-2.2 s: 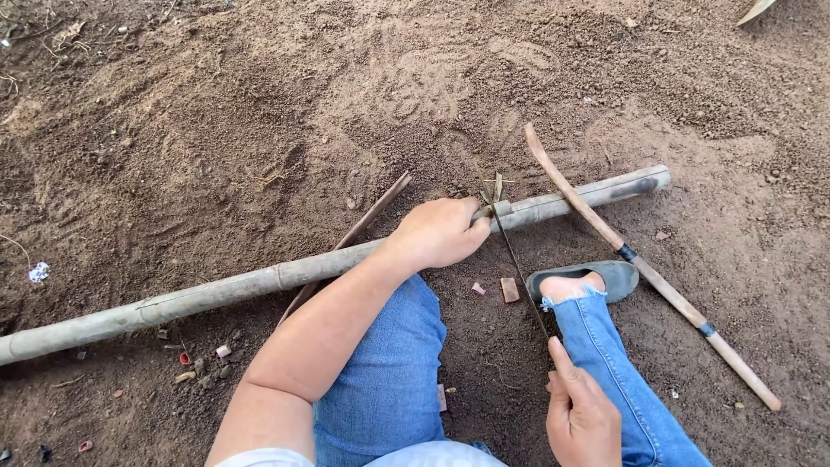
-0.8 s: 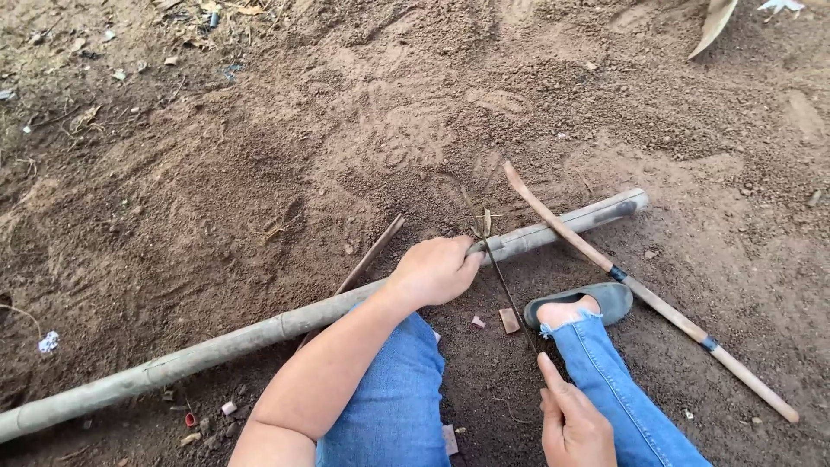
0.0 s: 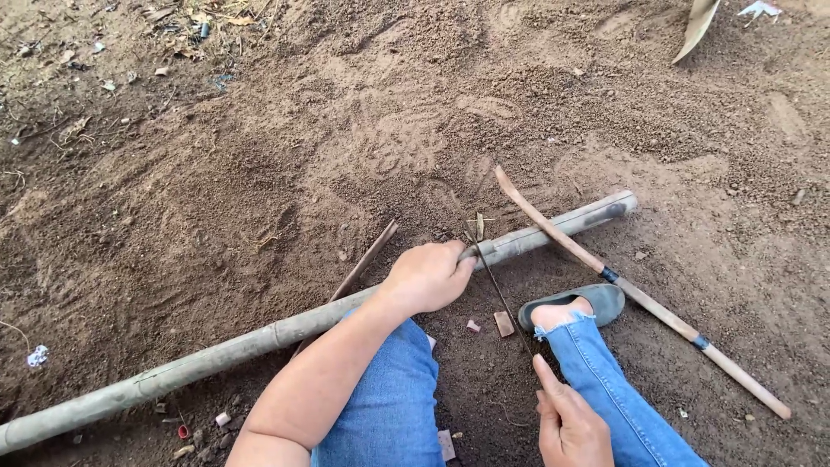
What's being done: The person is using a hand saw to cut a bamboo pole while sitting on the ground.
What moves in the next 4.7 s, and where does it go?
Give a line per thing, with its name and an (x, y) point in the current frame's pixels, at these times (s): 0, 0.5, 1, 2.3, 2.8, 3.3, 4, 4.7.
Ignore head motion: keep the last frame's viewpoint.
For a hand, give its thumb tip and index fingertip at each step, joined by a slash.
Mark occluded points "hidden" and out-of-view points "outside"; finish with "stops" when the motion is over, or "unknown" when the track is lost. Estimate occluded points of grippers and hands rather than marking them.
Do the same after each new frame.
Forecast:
short bamboo piece: (468, 253) (468, 250) (467, 251) (467, 260) (465, 254) (472, 263) (472, 261) (494, 273)
left hand: (467, 258)/(454, 267) (467, 258)/(454, 265) (466, 257)/(456, 265) (473, 271)/(459, 275) (466, 263)/(453, 269) (475, 271)/(463, 276) (475, 269)/(465, 275) (491, 281)/(479, 285)

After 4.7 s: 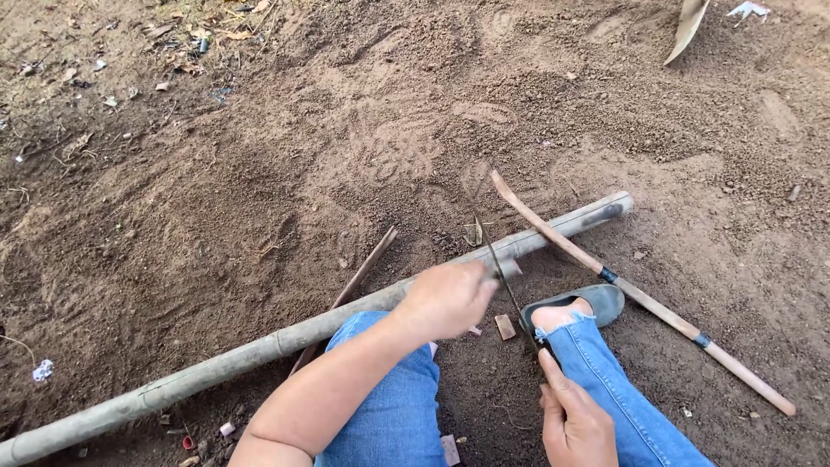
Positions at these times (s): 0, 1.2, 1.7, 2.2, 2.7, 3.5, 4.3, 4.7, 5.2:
hand saw with black handle: (508, 289) (509, 287) (521, 323) (502, 286) (508, 280) (503, 296) (504, 284) (509, 281) (505, 291)
short bamboo piece: (490, 274) (498, 284) (496, 299) (486, 278) (500, 290) (484, 282) (496, 289) (500, 296) (488, 283)
left hand: (488, 281)/(476, 286) (497, 289)/(480, 290) (494, 310)/(479, 303) (486, 289)/(470, 289) (498, 301)/(481, 298) (484, 292)/(472, 290) (492, 300)/(478, 304) (501, 306)/(485, 305) (489, 293)/(476, 293)

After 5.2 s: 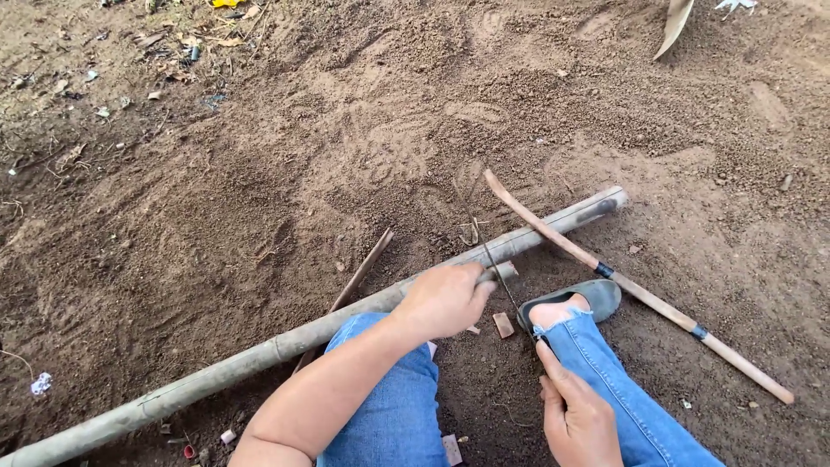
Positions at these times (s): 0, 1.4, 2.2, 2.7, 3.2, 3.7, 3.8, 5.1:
hand saw with black handle: (503, 283) (510, 289) (503, 304) (499, 281) (499, 287) (500, 277) (501, 273) (506, 278)
short bamboo piece: (486, 275) (490, 281) (479, 281) (483, 277) (469, 259) (485, 274) (492, 286) (491, 273)
left hand: (487, 284)/(475, 285) (493, 292)/(481, 296) (480, 290)/(471, 293) (484, 289)/(474, 289) (470, 266)/(456, 270) (486, 281)/(468, 288) (490, 287)/(475, 290) (489, 287)/(485, 281)

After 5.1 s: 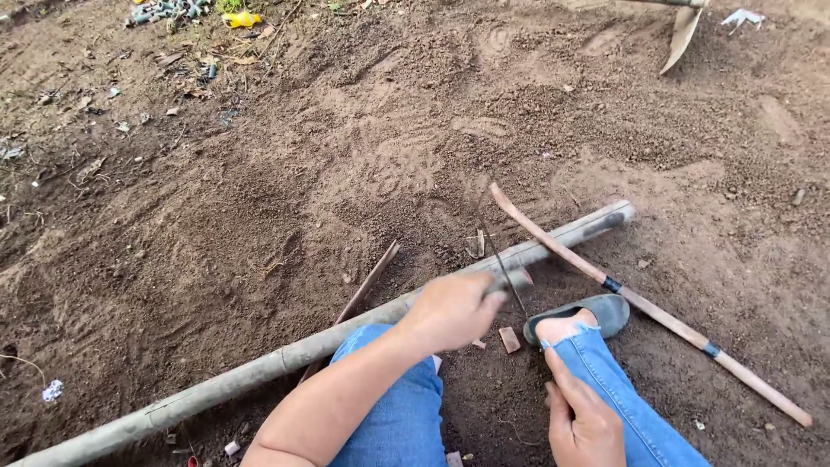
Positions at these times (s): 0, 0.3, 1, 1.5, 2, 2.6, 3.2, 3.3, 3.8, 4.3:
hand saw with black handle: (514, 288) (515, 284) (512, 285) (515, 277) (513, 288) (573, 273) (526, 290) (529, 287) (522, 299) (500, 305)
short bamboo piece: (498, 283) (502, 284) (497, 285) (513, 307) (495, 283) (462, 242) (454, 243) (457, 242) (451, 249) (449, 248)
left hand: (496, 297)/(493, 291) (502, 294)/(490, 297) (498, 295)/(483, 299) (515, 317)/(499, 320) (497, 294)/(486, 298) (459, 245)/(468, 241) (461, 249)/(466, 248) (458, 245)/(464, 261) (457, 253)/(448, 272) (451, 259)/(441, 264)
right hand: (552, 397)/(550, 357) (557, 396)/(553, 358) (555, 394)/(551, 355) (559, 392)/(554, 354) (559, 397)/(555, 357) (583, 410)/(604, 372) (554, 416)/(567, 375) (555, 414)/(569, 373) (560, 414)/(562, 378) (556, 421)/(553, 388)

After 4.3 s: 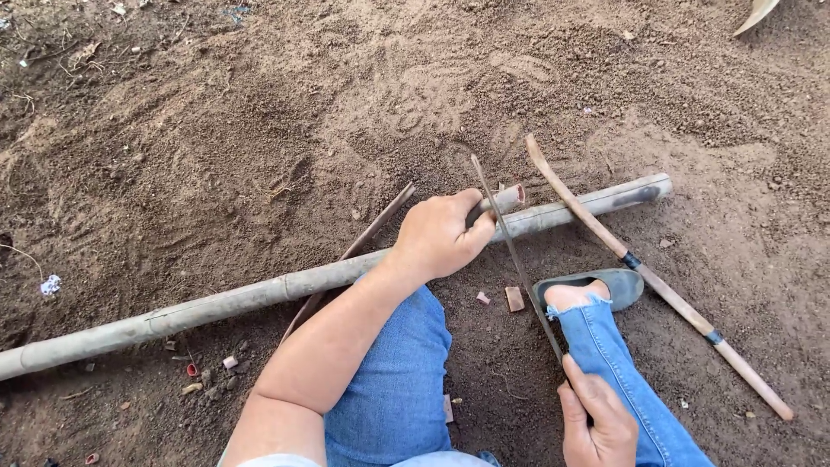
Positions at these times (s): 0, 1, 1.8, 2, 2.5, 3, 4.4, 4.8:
short bamboo piece: (484, 206) (493, 222) (508, 236) (499, 223) (511, 235) (502, 232) (516, 258) (521, 263)
left hand: (485, 218)/(471, 222) (500, 231)/(483, 233) (515, 244)/(501, 247) (504, 231)/(490, 230) (515, 246)/(502, 246) (506, 244)/(495, 242) (520, 272)/(501, 274) (524, 273)/(505, 273)
right hand: (561, 395)/(564, 363) (567, 393)/(569, 361) (562, 387)/(566, 354) (563, 389)/(565, 357) (563, 386)/(566, 352) (555, 381)/(555, 351) (551, 377)/(554, 344) (554, 375)/(557, 342)

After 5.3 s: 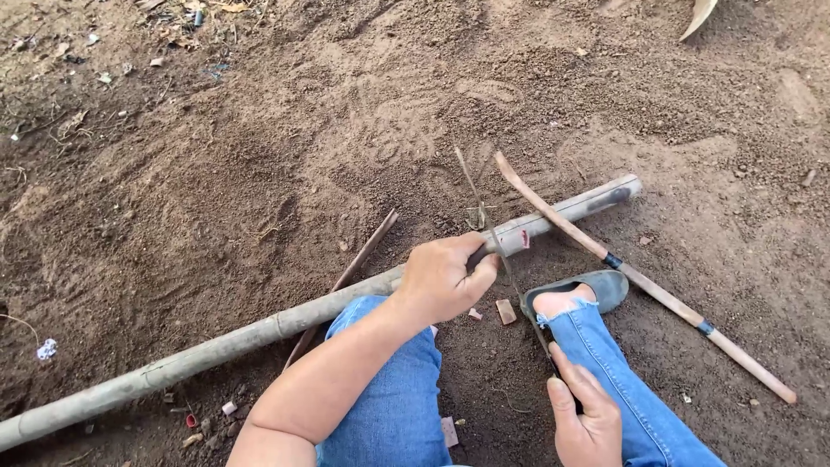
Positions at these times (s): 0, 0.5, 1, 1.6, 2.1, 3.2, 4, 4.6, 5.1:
short bamboo piece: (484, 248) (475, 243) (472, 243) (484, 252) (485, 237) (464, 233) stops
left hand: (488, 260)/(488, 256) (483, 250)/(471, 253) (483, 246)/(472, 253) (494, 252)/(482, 260) (489, 245)/(482, 237) (472, 236)/(453, 236) (466, 239)/(447, 234) stops
right hand: (549, 387)/(551, 352) (548, 393)/(551, 358) (549, 397)/(551, 364) (551, 393)/(554, 360) (551, 386)/(552, 354) (540, 383)/(538, 337) (552, 376)/(551, 332) (549, 387)/(548, 344) (541, 387)/(539, 346)

